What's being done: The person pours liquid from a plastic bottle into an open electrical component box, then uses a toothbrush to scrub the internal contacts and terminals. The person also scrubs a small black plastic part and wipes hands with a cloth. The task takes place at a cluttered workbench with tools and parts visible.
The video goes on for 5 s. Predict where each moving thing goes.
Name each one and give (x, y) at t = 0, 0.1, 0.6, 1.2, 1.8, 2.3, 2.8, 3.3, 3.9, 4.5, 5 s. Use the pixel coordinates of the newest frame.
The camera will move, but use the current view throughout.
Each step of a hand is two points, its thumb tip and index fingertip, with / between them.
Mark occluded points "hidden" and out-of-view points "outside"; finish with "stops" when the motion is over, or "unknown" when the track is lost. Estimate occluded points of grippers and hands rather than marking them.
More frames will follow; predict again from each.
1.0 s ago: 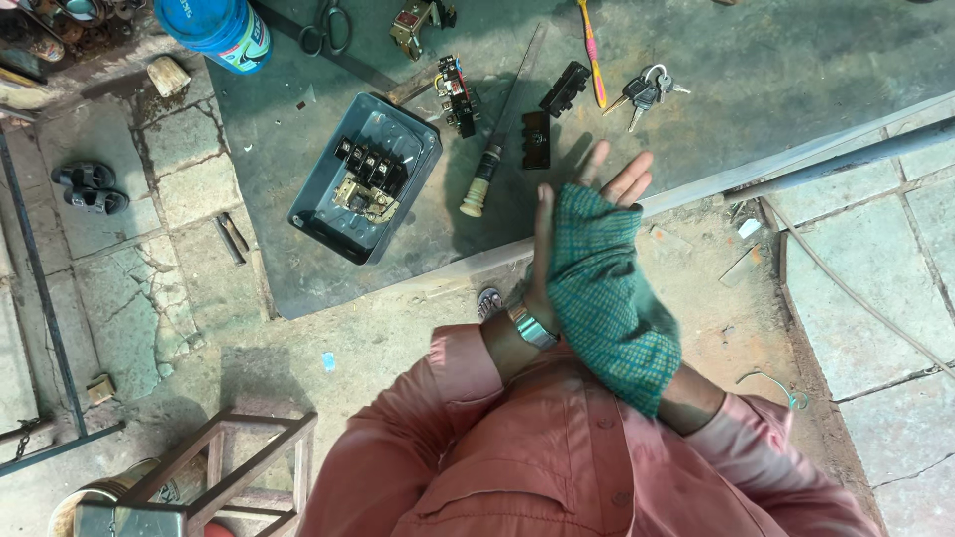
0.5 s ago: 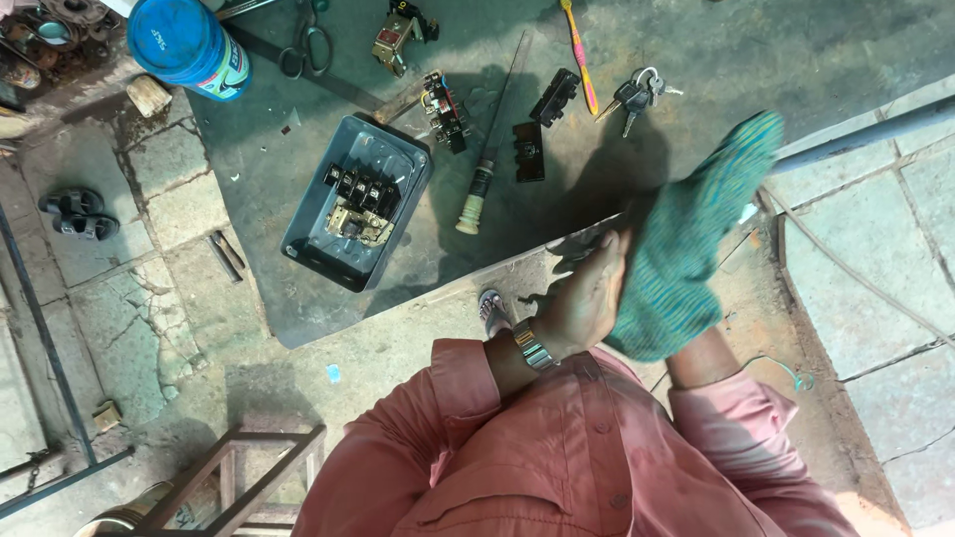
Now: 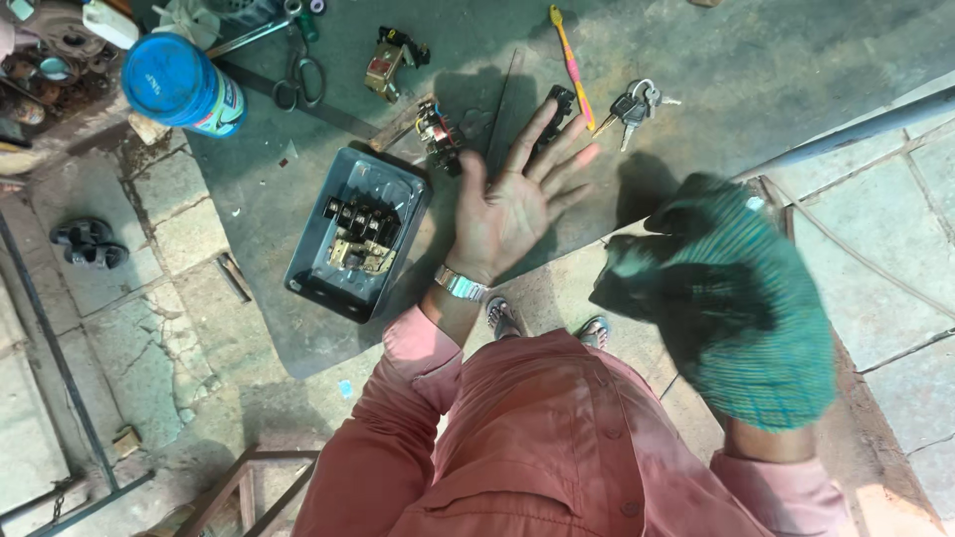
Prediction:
green checked cloth: (731, 298) (715, 297) (759, 347) (723, 330) (738, 299) (669, 290) (651, 323) (618, 318) (605, 325) (564, 312) (532, 321)
small black plastic part: (528, 175) (528, 175) (543, 185) (587, 207) (699, 266) (739, 273) (672, 272) (634, 271) hidden hidden hidden
left hand: (506, 174)/(549, 106) (549, 192)/(536, 103) (544, 219)/(557, 122) (574, 296)/(610, 197) (629, 348)/(634, 345) (550, 256)/(580, 256) (611, 272)/(616, 248) (607, 286)/(605, 252) (602, 281)/(595, 254) (566, 283)/(562, 257) (557, 291)/(554, 263)
right hand: (609, 281)/(630, 238) (620, 280)/(652, 230) (692, 304)/(705, 252) (679, 312)/(673, 266) (629, 256)/(670, 246) (666, 271)/(709, 235) (649, 304)/(675, 284) (595, 349)/(615, 294) (591, 326)/(612, 290) (554, 287)/(552, 250) (499, 307)/(509, 259)

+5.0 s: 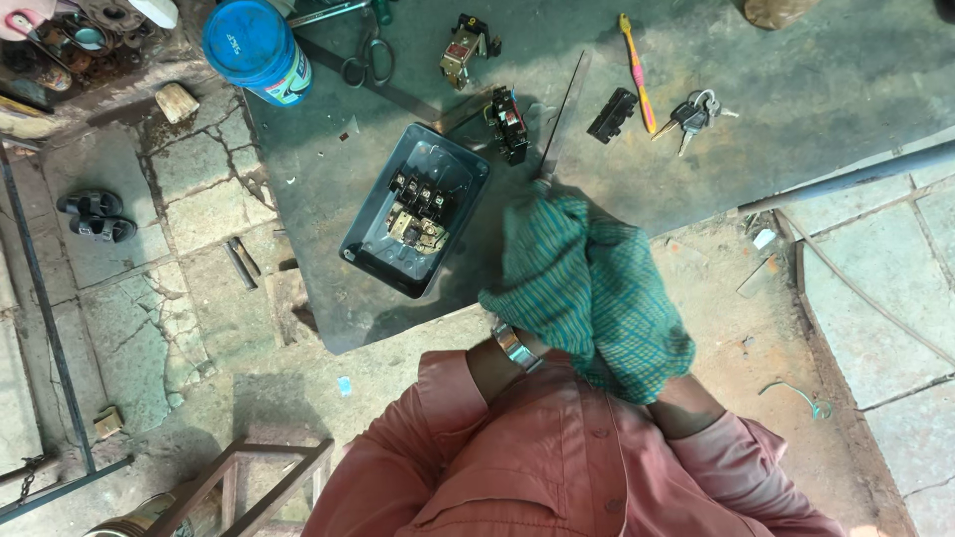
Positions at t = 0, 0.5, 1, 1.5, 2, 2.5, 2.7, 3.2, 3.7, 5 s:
green checked cloth: (589, 294) (598, 279) (580, 284) (595, 270) (581, 269) (566, 264) (569, 271) (569, 290) stops
small black plastic part: hidden (618, 212) (570, 231) hidden hidden hidden hidden (590, 239) (570, 243) (588, 239)
left hand: (604, 273)/(602, 247) (594, 283)/(599, 255) (568, 258)/(572, 222) (597, 253)/(597, 214) (570, 221)/(556, 193) (559, 242)/(555, 216) (559, 249)/(556, 224) (548, 290)/(546, 268) (553, 304)/(552, 281) (559, 281)/(552, 263)
right hand: (578, 266)/(590, 222) (571, 253)/(592, 207) (560, 265)/(566, 257) (557, 236)/(582, 217) (537, 268)/(555, 235) (546, 247)/(563, 219) (563, 257)/(580, 225) (567, 271)/(592, 228) (544, 309)/(561, 248) (554, 283)/(576, 246)

